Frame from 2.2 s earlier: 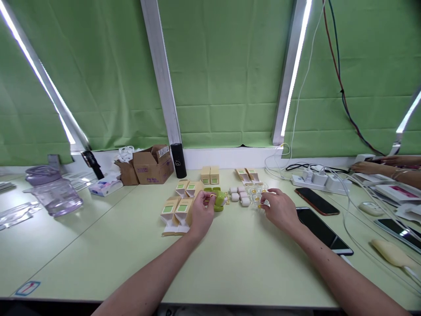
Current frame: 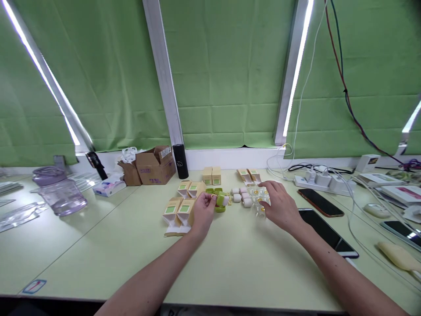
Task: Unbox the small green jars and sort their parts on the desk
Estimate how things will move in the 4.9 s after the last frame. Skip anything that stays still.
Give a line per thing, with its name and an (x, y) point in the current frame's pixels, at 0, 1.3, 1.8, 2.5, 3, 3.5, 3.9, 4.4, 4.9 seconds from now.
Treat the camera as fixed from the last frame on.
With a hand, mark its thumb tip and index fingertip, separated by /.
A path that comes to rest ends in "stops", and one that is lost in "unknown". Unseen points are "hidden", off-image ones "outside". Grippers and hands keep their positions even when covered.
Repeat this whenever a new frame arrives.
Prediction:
green jar shell: (220, 200) (231, 199) (233, 199) (231, 201) (232, 204) (232, 204) (229, 205) stops
white inner jar: (226, 200) (236, 199) (239, 200) (236, 201) (232, 203) (232, 203) (231, 204) stops
small gold ring fitting: (214, 198) (223, 199) (227, 199) hidden hidden hidden hidden hidden hidden
left hand: (219, 194)/(214, 199) (218, 193)/(217, 203) (219, 193)/(215, 199) (228, 200)/(224, 199) (231, 204)/(229, 198) (231, 204)/(231, 197) (230, 205)/(230, 198) (228, 207)/(230, 199) (226, 207)/(232, 200)
right hand: (264, 199)/(259, 187) (234, 201)/(235, 196) (238, 200)/(237, 198) (233, 205)/(238, 197) (232, 209)/(235, 196) (235, 207)/(232, 196) (235, 207)/(227, 199) stops

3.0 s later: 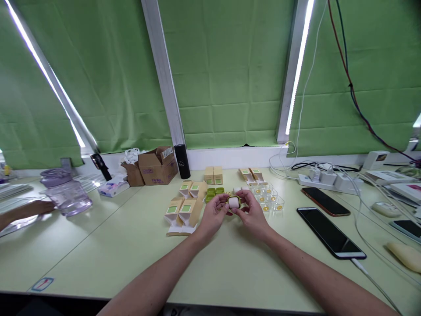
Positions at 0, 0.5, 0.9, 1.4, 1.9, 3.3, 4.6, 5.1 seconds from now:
right hand: (233, 208)/(236, 196) (237, 207)/(233, 196) (236, 207)/(228, 198) (236, 209)/(228, 200) (236, 209)/(228, 200) (231, 207)/(233, 200) (237, 207)/(228, 198) (236, 205)/(233, 199)

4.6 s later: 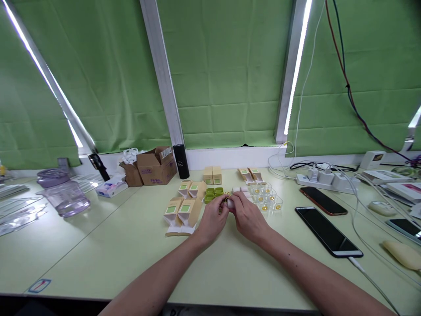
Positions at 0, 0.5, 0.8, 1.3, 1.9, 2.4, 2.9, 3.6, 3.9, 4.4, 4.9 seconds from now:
white inner jar: (230, 204) (234, 202) (235, 201) (245, 191) (245, 191) (245, 193) (240, 196) (237, 200) stops
left hand: (226, 203)/(233, 198) (232, 209)/(231, 197) (235, 206)/(230, 196) (225, 199)/(220, 191) stops
right hand: (236, 207)/(227, 198) (235, 205)/(232, 199) (233, 202)/(233, 197) (250, 188)/(246, 189) (248, 190)/(246, 186) (240, 197)/(244, 185) (245, 200)/(239, 193) (243, 205)/(237, 203) (243, 204)/(236, 202) (244, 204)/(236, 200) (244, 205)/(237, 197)

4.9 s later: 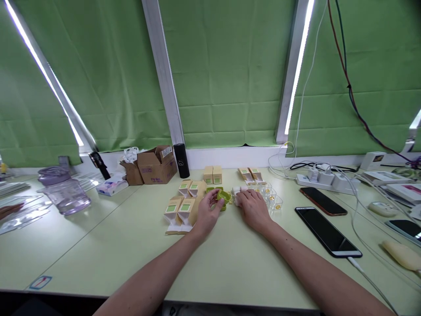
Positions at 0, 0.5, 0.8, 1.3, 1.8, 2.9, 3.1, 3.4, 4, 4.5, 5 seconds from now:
green jar shell: (224, 197) (225, 196) (227, 197) (232, 201) (234, 201) (235, 201) (234, 201) (234, 202) (232, 203) (232, 204) (232, 199)
small gold ring fitting: hidden hidden hidden hidden (237, 203) (228, 201) (227, 201) (226, 201) (227, 202) (227, 203) (227, 199)
left hand: (225, 199)/(221, 190) (226, 200)/(221, 192) (230, 205)/(222, 194) (234, 207)/(228, 203) (231, 203)/(227, 198) (229, 204)/(229, 199) (229, 203)/(229, 200) (228, 203)/(228, 200) (227, 204)/(228, 203) (228, 204)/(228, 203) (229, 205)/(227, 193)
right hand: (244, 205)/(237, 197) (249, 200)/(244, 196) (237, 206)/(234, 197) (234, 207)/(234, 194) (234, 208)/(234, 195) (233, 209)/(231, 195) (233, 209)/(231, 194) (232, 210)/(231, 195) (233, 211)/(230, 197) (232, 211)/(229, 197) (235, 203)/(232, 190)

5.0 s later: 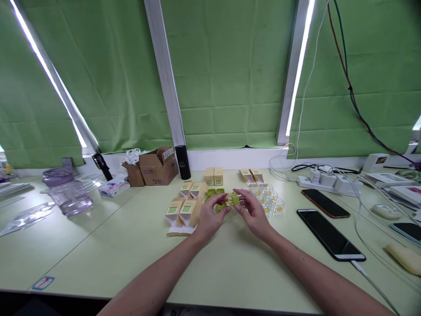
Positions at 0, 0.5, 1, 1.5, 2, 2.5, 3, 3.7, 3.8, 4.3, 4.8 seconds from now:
left hand: (230, 207)/(228, 194) (230, 208)/(228, 194) (233, 210)/(232, 197) (232, 210)/(232, 198) stops
right hand: (236, 205)/(234, 191) (237, 207)/(239, 190) (241, 211)/(232, 194) (240, 208)/(231, 200) (240, 207)/(232, 202) (240, 206)/(233, 206) (240, 206)/(234, 206) (241, 207)/(234, 207) stops

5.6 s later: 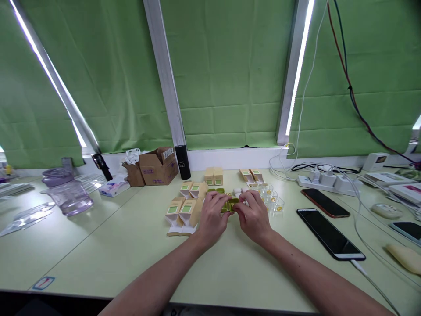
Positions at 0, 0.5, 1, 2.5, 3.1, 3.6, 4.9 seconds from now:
green jar shell: (231, 205) (231, 205) (226, 200) (217, 192) (218, 191) (220, 192) (209, 200)
left hand: (229, 210)/(233, 197) (229, 209)/(232, 197) (222, 205)/(225, 194) (218, 198)/(214, 186) (219, 196)/(213, 187) (218, 191)/(216, 194) (210, 187)/(205, 193)
right hand: (239, 205)/(233, 209) (239, 205)/(233, 209) (235, 207)/(232, 211) (230, 202)/(228, 205) (234, 208)/(231, 209) (234, 212)/(229, 210) (232, 219)/(228, 217)

